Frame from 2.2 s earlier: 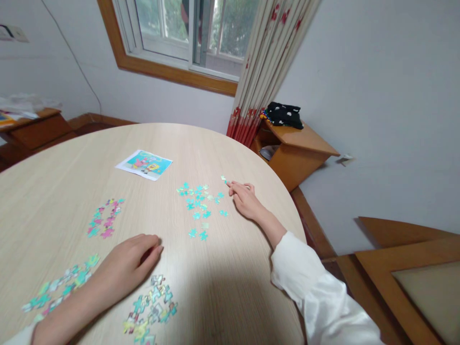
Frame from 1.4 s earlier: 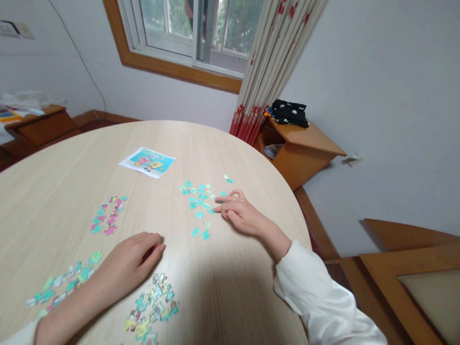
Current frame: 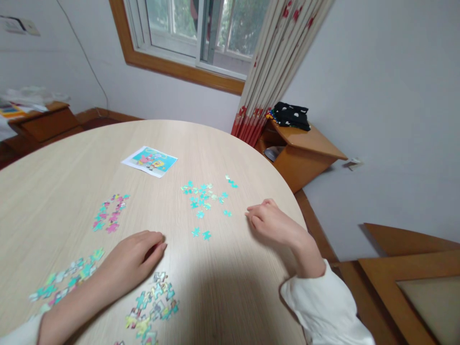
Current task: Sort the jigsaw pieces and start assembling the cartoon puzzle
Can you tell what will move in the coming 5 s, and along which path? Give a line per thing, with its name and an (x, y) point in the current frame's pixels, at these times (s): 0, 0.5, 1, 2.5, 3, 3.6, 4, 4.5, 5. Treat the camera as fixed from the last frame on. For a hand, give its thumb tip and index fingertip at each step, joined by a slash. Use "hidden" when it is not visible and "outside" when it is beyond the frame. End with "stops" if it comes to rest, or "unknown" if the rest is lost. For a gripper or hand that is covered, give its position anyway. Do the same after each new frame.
turquoise jigsaw piece: (207, 235) (207, 235) (207, 235) (237, 227) (241, 198) (236, 202) (234, 209) (229, 215) (229, 215)
right hand: (251, 214)/(253, 231) (240, 204)/(231, 212) (223, 225)/(219, 239) (242, 229)/(244, 245) (250, 202)/(241, 207) (243, 207)/(233, 206) (242, 210)/(231, 211) (245, 194)/(235, 188) (239, 174)/(231, 171)

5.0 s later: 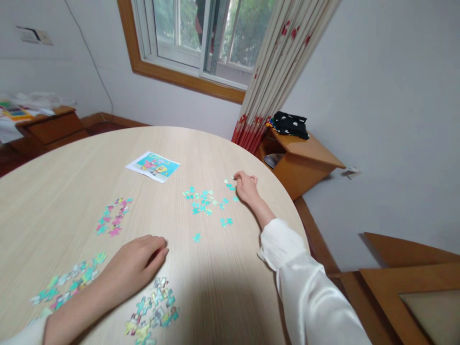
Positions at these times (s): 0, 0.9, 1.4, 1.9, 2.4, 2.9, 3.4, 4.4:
green and turquoise jigsaw piece: hidden hidden hidden hidden hidden (200, 192) (196, 198) (169, 196)
right hand: (240, 180)/(232, 178) (223, 193)/(214, 194) (222, 195)/(216, 200) (225, 196)/(218, 202) (228, 187)/(221, 189) (213, 201)/(201, 200) (210, 204)/(199, 205) (205, 196)/(199, 201)

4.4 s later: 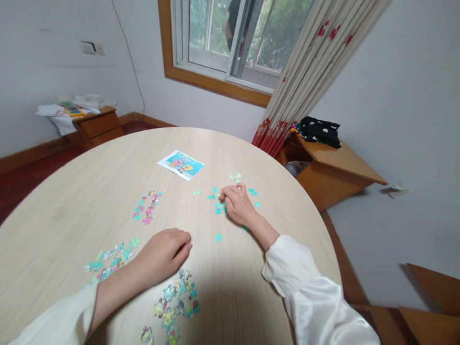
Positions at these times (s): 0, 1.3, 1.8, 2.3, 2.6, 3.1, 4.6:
right hand: (228, 197)/(222, 202) (239, 205)/(232, 210) (225, 206)/(214, 206) (241, 212)/(234, 216) (236, 208)/(229, 211) (212, 228)/(204, 235) (231, 201)/(224, 206)

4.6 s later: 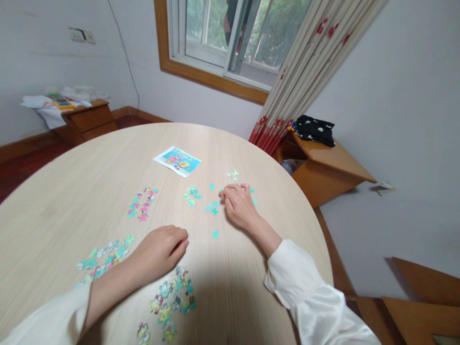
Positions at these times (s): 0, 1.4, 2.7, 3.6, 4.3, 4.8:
right hand: (228, 198)/(221, 203) (248, 233)/(239, 239) (213, 227)/(199, 226) (202, 237)/(191, 237) (230, 231)/(218, 230) (274, 222)/(263, 215)

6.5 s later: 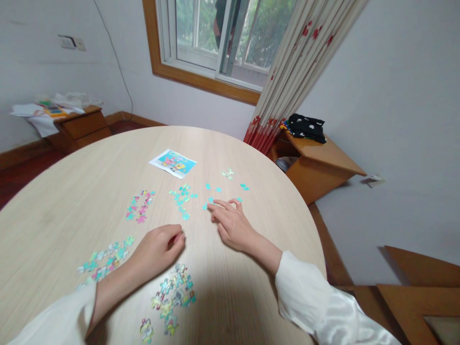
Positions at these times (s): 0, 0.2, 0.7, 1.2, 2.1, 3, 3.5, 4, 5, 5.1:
turquoise jigsaw piece: (244, 186) (244, 186) (244, 186) (244, 186) (244, 186) (240, 182) (240, 183) (239, 184) (235, 199) (236, 199)
left hand: (184, 236)/(173, 249) (184, 236)/(174, 249) (185, 237)/(174, 250) (186, 237)/(174, 249) (185, 237)/(174, 248) (185, 237)/(173, 248) (184, 234)/(171, 245) (169, 229)/(158, 240) (136, 234)/(126, 249) (137, 233)/(128, 248)
right hand: (221, 221)/(211, 223) (217, 216)/(206, 216) (252, 225)/(241, 227) (247, 205)/(238, 208) (226, 191)/(216, 191) (250, 188)/(242, 188) (249, 188)/(241, 185) (245, 188)/(235, 184) (244, 206)/(234, 194) (244, 203)/(236, 191)

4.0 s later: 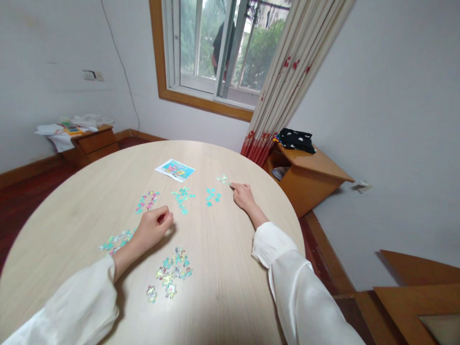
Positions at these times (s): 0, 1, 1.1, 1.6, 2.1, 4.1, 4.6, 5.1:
turquoise jigsaw piece: (231, 187) (227, 199) (229, 199) hidden hidden hidden hidden hidden
left hand: (172, 216)/(162, 225) (147, 216)/(140, 228) (148, 215)/(141, 227) (105, 226)/(109, 226) (139, 252)/(145, 232) (192, 183)/(188, 178) (119, 184)/(124, 181) (175, 301)/(180, 259)
right hand: (237, 190)/(228, 187) (235, 205)/(227, 195) (235, 202)/(229, 192) (205, 201)/(204, 191) (210, 203)/(205, 195) (222, 179)/(222, 173) (216, 174)/(215, 170) (223, 177)/(219, 170)

